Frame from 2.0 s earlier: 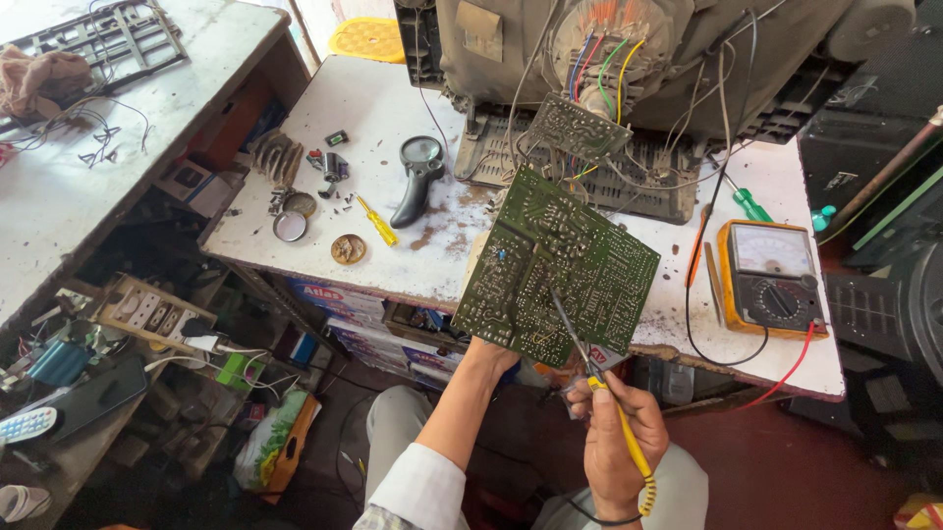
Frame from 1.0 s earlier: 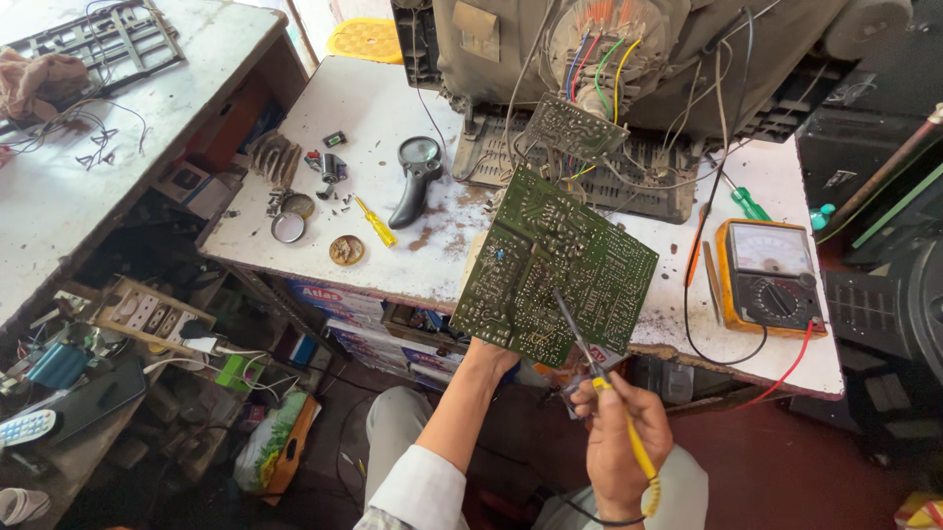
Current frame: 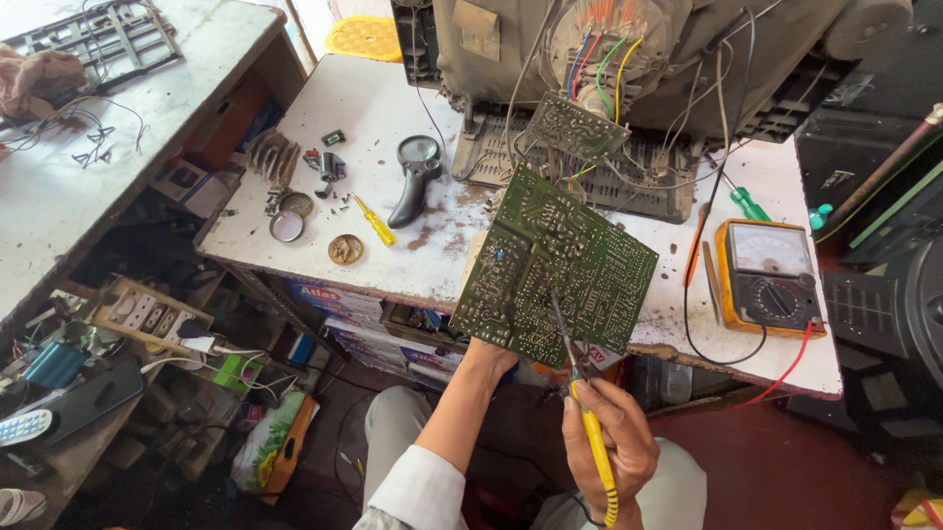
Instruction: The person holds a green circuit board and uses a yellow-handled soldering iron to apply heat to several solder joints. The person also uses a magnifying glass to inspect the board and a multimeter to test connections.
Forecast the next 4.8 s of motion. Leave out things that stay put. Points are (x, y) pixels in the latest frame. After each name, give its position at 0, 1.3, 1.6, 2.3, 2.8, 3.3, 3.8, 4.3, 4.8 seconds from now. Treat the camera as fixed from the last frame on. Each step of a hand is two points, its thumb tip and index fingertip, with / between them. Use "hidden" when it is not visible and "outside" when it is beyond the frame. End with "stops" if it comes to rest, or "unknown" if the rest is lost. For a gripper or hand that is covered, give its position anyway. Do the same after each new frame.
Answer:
large green circuit board: (556, 272) (551, 268) (575, 266) (568, 290) (567, 275) (554, 277) stops
yellow-handled soldering iron: (581, 395) (712, 418) (635, 401) (355, 298) (358, 318) (632, 403) (617, 392) (603, 392) (601, 394)
left hand: (518, 283)/(533, 263) (511, 283)/(530, 276) (555, 322)/(565, 301) (479, 331)/(499, 325) (513, 303)/(530, 301) (514, 291)/(533, 286) (509, 290)/(527, 283) (512, 291)/(527, 282) (516, 293)/(528, 281)
right hand: (572, 400)/(585, 382) (732, 422)/(712, 412) (653, 400)/(641, 393) (333, 292)/(347, 290) (346, 318)/(351, 311) (647, 405)/(640, 388) (630, 395)/(626, 376) (603, 402)/(608, 381) (599, 403)/(605, 381)

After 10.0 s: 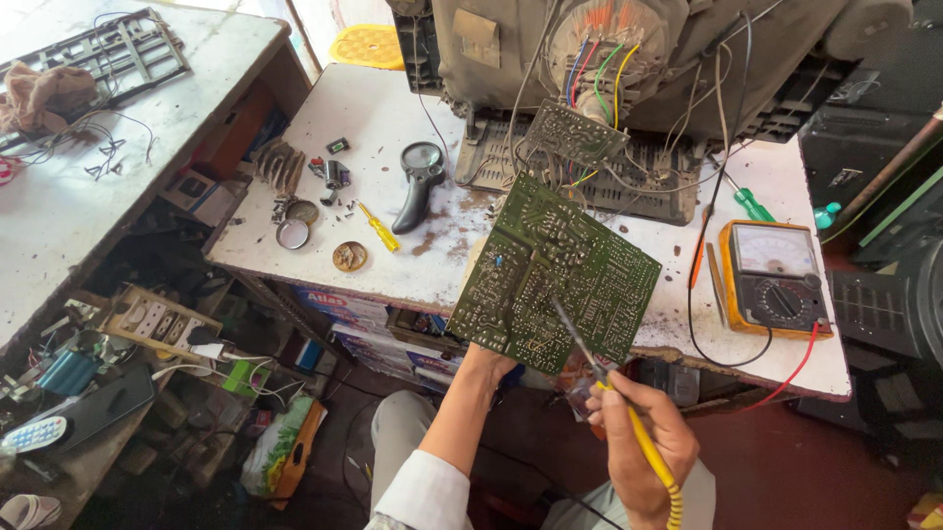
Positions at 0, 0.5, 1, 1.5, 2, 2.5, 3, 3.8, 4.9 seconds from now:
large green circuit board: (556, 278) (555, 277) (525, 277) (500, 292) (447, 302) stops
yellow-handled soldering iron: (610, 389) (585, 371) (586, 363) (578, 357) (581, 392) (463, 401) (450, 380) (446, 381) (438, 384)
small black electronic chip: hidden hidden hidden (451, 383) (438, 375) (438, 384) (420, 393) (417, 393) (410, 397)
left hand: (515, 289)/(530, 279) (515, 285)/(534, 272) (505, 326)/(510, 319) (434, 387)/(450, 377) (424, 386)/(431, 368) (430, 397)/(429, 378) (421, 402)/(423, 380) (417, 399)/(420, 382) (409, 402)/(410, 389)
right hand: (615, 398)/(616, 376) (553, 382)/(562, 372) (547, 371)/(560, 363) (543, 362)/(550, 353) (542, 391)/(552, 384) (440, 416)/(439, 404) (422, 401)/(430, 385) (422, 400)/(426, 386) (416, 406)/(419, 391)

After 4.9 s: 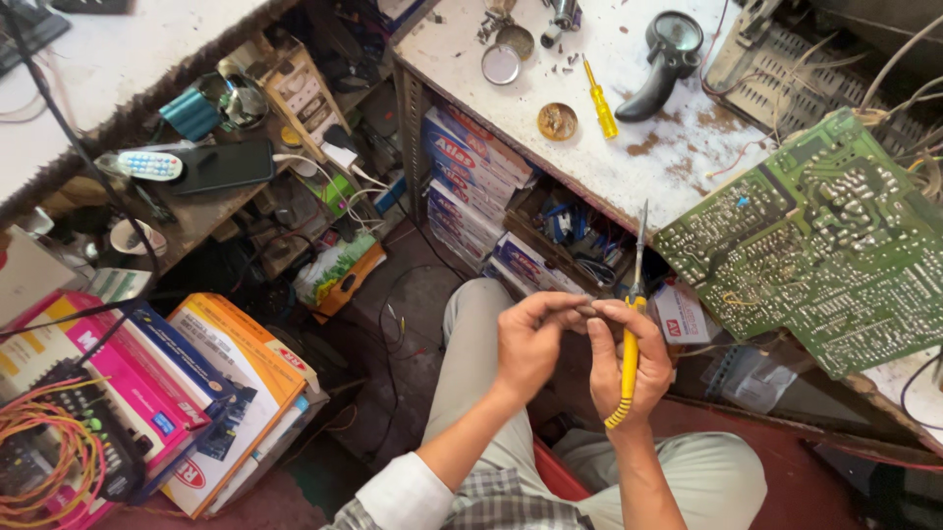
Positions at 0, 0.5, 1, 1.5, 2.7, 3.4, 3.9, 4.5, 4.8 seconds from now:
yellow-handled soldering iron: (635, 312) (633, 309) (628, 107) outside (451, 22) stops
black magnifying glass: (666, 63) (666, 63) (666, 63) (666, 63) (687, 30) (655, 335) (704, 352) (719, 374) (718, 374)
small black electronic chip: (586, 309) (583, 323) (441, 274) (349, 286) (494, 256) (572, 243) hidden hidden hidden
left hand: (573, 311)/(582, 300) (566, 321)/(581, 314) (421, 285)/(421, 270) (338, 295)/(335, 280) (482, 256)/(486, 244) (556, 241)/(561, 231) (650, 280)/(658, 269) (669, 286)/(679, 276) (667, 286)/(678, 276)
right hand: (596, 323)/(613, 310) (600, 315)/(615, 308) (589, 128)/(604, 108) outside (664, 62)/(683, 60) (619, 357)/(640, 332) (657, 378)/(738, 344) (660, 391)/(762, 376) (656, 391)/(758, 376)

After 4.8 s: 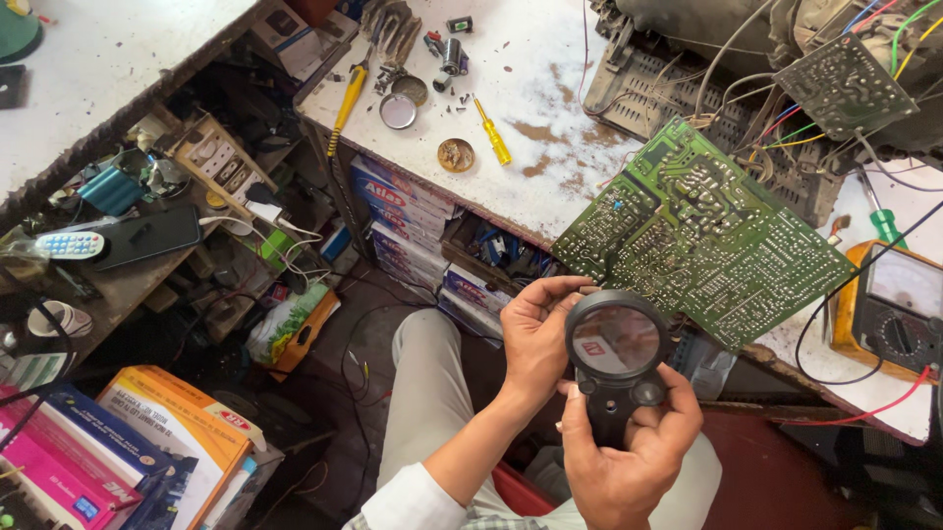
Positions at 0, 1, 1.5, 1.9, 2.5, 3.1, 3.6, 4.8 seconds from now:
black magnifying glass: (617, 370) (576, 383) (525, 444) (514, 420) (518, 172) (542, 119) (546, 126) (546, 126)
small black electronic chip: hidden hidden hidden (441, 337) (409, 346) (403, 345) (421, 264) hidden
left hand: (577, 292)/(586, 282) (541, 299)/(546, 289) (435, 337)/(436, 329) (431, 333)/(437, 326) (397, 340)/(402, 333) (394, 342)/(398, 333) (414, 271)/(408, 268) (496, 179)/(492, 154)
right hand: (574, 395)/(658, 365) (554, 413)/(628, 372) (537, 454)/(553, 415) (509, 399)/(529, 363) (508, 201)/(551, 174) (544, 130)/(575, 111) (505, 147)/(513, 135) (633, 387)/(643, 378)

